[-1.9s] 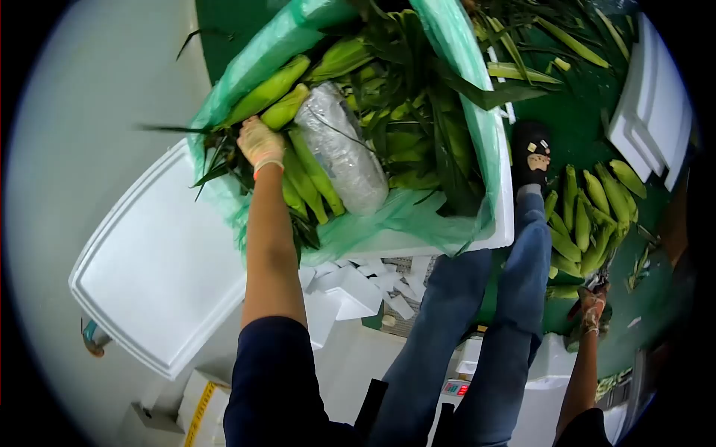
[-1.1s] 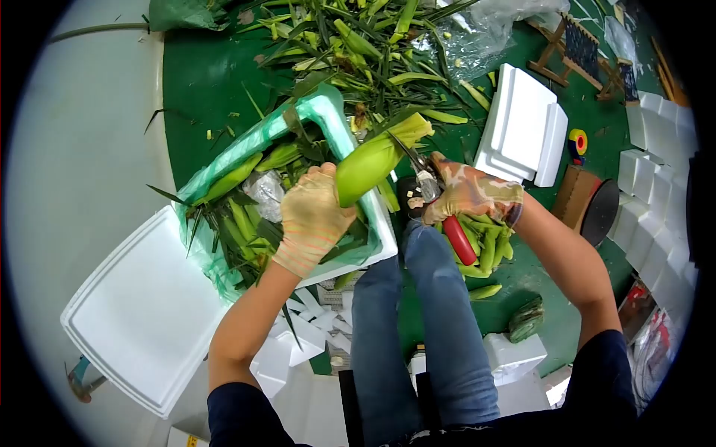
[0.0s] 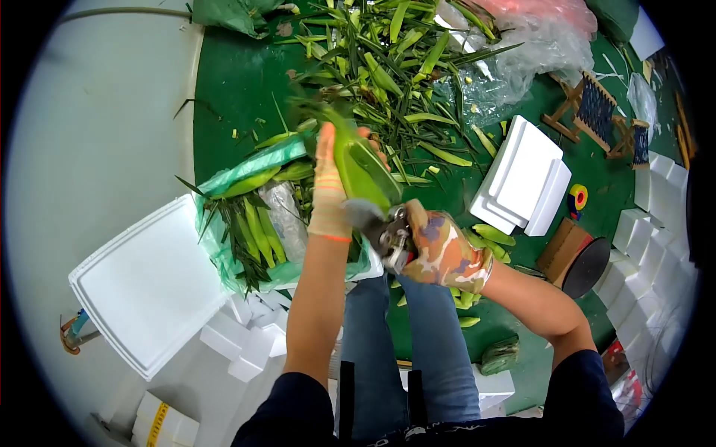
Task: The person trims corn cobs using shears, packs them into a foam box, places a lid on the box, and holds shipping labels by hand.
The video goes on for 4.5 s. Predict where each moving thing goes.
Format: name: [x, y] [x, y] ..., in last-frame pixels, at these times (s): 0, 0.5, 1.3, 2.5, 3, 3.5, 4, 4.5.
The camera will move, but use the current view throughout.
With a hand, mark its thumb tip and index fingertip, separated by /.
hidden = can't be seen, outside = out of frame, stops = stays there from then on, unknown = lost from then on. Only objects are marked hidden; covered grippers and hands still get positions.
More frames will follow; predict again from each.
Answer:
red-handled pruning shears: [386, 232] [418, 109] [395, 209] [446, 272] [473, 281] [363, 285] [375, 266] [461, 203]
green corn cob in husk: [364, 173] [317, 152] [336, 221] [432, 254] [465, 270] hidden hidden hidden
green corn cob in husk: [248, 182] [248, 182] [248, 182] [248, 182] [257, 179] [318, 212] [340, 213] [325, 124]
left hand: [326, 133]/[365, 132] [246, 139]/[280, 117] [301, 181]/[319, 169] [342, 228]/[339, 225] [234, 183]/[234, 183] [257, 211]/[263, 208] [272, 205]/[286, 198] [266, 68]/[271, 73]
right hand: [395, 256]/[398, 219] [379, 137]/[401, 90] [392, 239]/[401, 192] [433, 279]/[449, 258] [460, 294]/[476, 284] [353, 298]/[374, 268] [366, 285]/[386, 254] [435, 214]/[464, 190]

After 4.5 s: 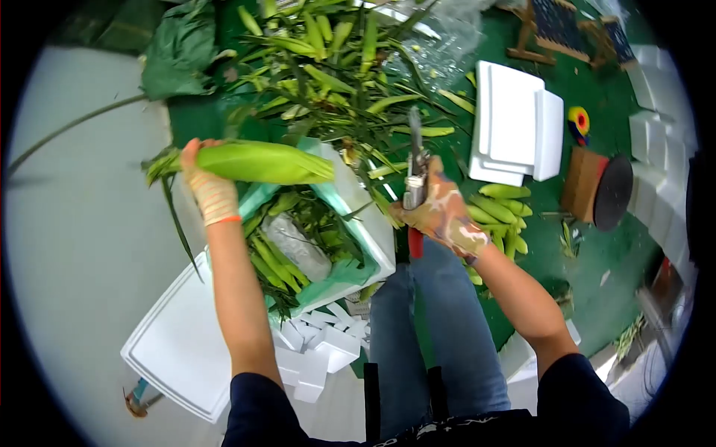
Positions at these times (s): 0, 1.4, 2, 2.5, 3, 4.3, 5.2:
red-handled pruning shears: [415, 188] [296, 260] [352, 246] [298, 210] [308, 274] [498, 262] [395, 266]
green corn cob in husk: [263, 163] [231, 249] [281, 256] [249, 295] [269, 324] [494, 243] hidden
green corn cob in husk: [285, 201] [285, 201] [285, 201] [285, 201] [285, 201] [266, 227] [328, 247]
left hand: [189, 143]/[198, 143] [187, 234]/[205, 223] [297, 274]/[268, 251] [257, 299]/[270, 264] [249, 308]/[302, 317] [257, 235]/[244, 233] [322, 288]/[317, 269]
right hand: [389, 209]/[416, 172] [281, 284]/[281, 224] [352, 271]/[343, 235] [303, 247]/[310, 235] [310, 300]/[309, 285] [489, 265]/[501, 261] [392, 287]/[398, 245]

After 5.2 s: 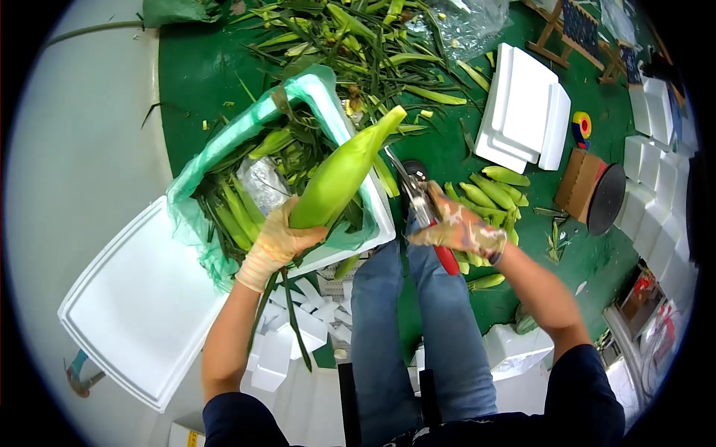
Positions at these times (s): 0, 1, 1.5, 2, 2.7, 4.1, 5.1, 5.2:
red-handled pruning shears: [423, 212] [421, 1] [332, 75] [384, 178] [353, 82] [501, 256] [410, 287] [414, 270]
green corn cob in husk: [339, 175] [286, 61] [292, 117] [322, 136] [284, 194] [490, 235] hidden hidden
green corn cob in husk: [233, 227] [233, 227] [233, 227] [233, 227] [233, 227] [244, 220] [206, 289] [242, 239]
left hand: [324, 232]/[315, 208] [229, 133]/[224, 98] [240, 131]/[249, 96] [343, 128]/[316, 110] [281, 180]/[291, 158] [255, 235]/[247, 232] [284, 264]/[255, 215] [331, 218]/[306, 171]
right hand: [423, 236]/[424, 190] outside/[384, 12] [337, 116]/[340, 49] [366, 220]/[371, 149] [339, 102]/[346, 106] [490, 263]/[499, 258] [394, 306]/[408, 261] [402, 298]/[421, 245]

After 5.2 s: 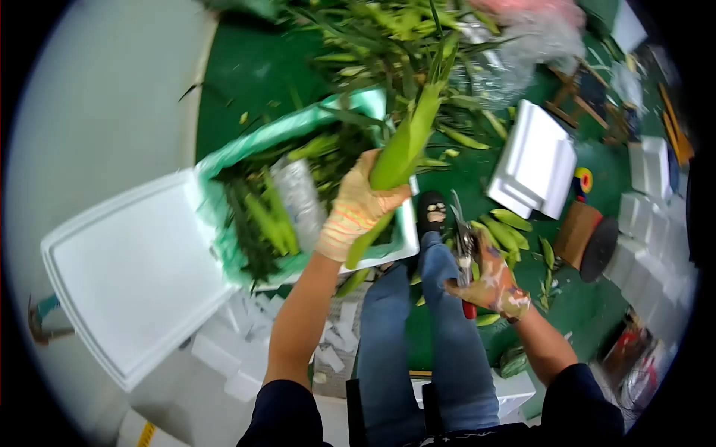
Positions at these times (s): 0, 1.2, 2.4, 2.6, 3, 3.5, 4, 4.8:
red-handled pruning shears: [464, 255] [485, 139] [486, 81] [461, 226] [445, 164] [496, 89] [448, 85] [443, 43]
green corn cob in husk: [401, 159] [376, 140] [345, 135] [352, 125] [398, 143] [346, 91] [371, 120] [328, 207]
left hand: [414, 194]/[394, 154] [420, 105]/[409, 97] [386, 110]/[371, 86] [321, 60]/[336, 71] [351, 102]/[363, 112] [318, 33]/[322, 45] [314, 92]/[321, 99] [264, 203]/[275, 210]
right hand: [450, 282]/[472, 232] [485, 159]/[469, 151] [475, 91]/[471, 105] [452, 246]/[452, 218] [425, 180]/[455, 134] [475, 95]/[483, 89] [448, 111]/[441, 80] [423, 35]/[441, 40]

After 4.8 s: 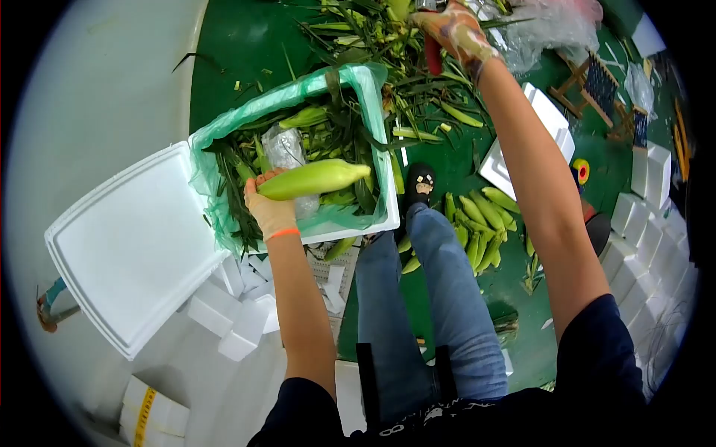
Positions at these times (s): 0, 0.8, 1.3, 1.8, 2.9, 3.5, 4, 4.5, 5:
red-handled pruning shears: [431, 28] [479, 256] [462, 304] [395, 263] [431, 245] [402, 228] [404, 226] [379, 198] [347, 163]
white foam box lid: [134, 244] [134, 244] [134, 244] [137, 248] [297, 166] [319, 166] [323, 160] [316, 169] [309, 178]
green corn cob in husk: [313, 179] [496, 246] hidden hidden hidden hidden hidden hidden hidden
green corn cob in husk: [340, 248] [340, 248] [340, 248] [340, 248] [340, 248] [340, 248] [340, 248] [340, 248] [332, 273]
left hand: [249, 179]/[258, 187] [367, 242]/[367, 237] [351, 298]/[349, 295] [161, 328]/[156, 323] [360, 141]/[336, 121] [365, 81]/[341, 64] [359, 67]/[348, 64] unknown
right hand: [407, 19]/[430, 23] [474, 264]/[485, 265] [448, 311]/[463, 307] [375, 283]/[390, 266] [415, 253]/[444, 235] [391, 225]/[405, 221] [396, 221]/[412, 215] unknown

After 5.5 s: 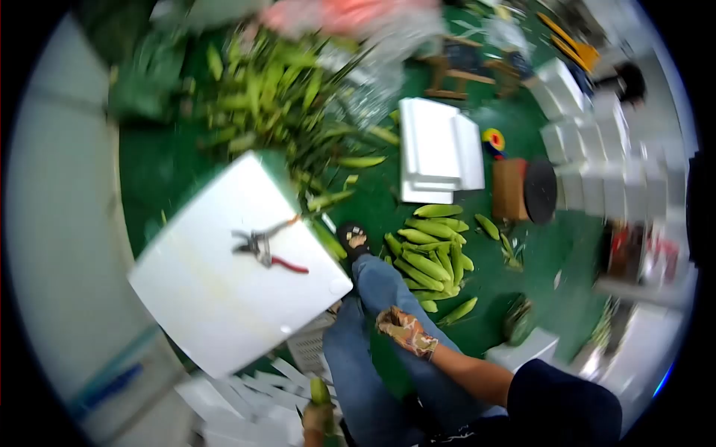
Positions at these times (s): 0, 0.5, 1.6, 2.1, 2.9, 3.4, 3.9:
green corn cob in husk: [320, 393] [537, 412] [601, 316] [660, 236] hidden hidden hidden
left hand: [335, 404]/[322, 404] [537, 417]/[530, 404] [566, 251]/[565, 250] [606, 236]/[604, 237] [590, 298]/[589, 301] [563, 322]/[560, 322] [565, 310]/[560, 309]
right hand: [384, 328]/[383, 321] [516, 403]/[497, 401] [590, 328]/[584, 328] [654, 243]/[652, 243] [600, 265]/[600, 266] [617, 259]/[615, 258] [601, 241]/[599, 240]

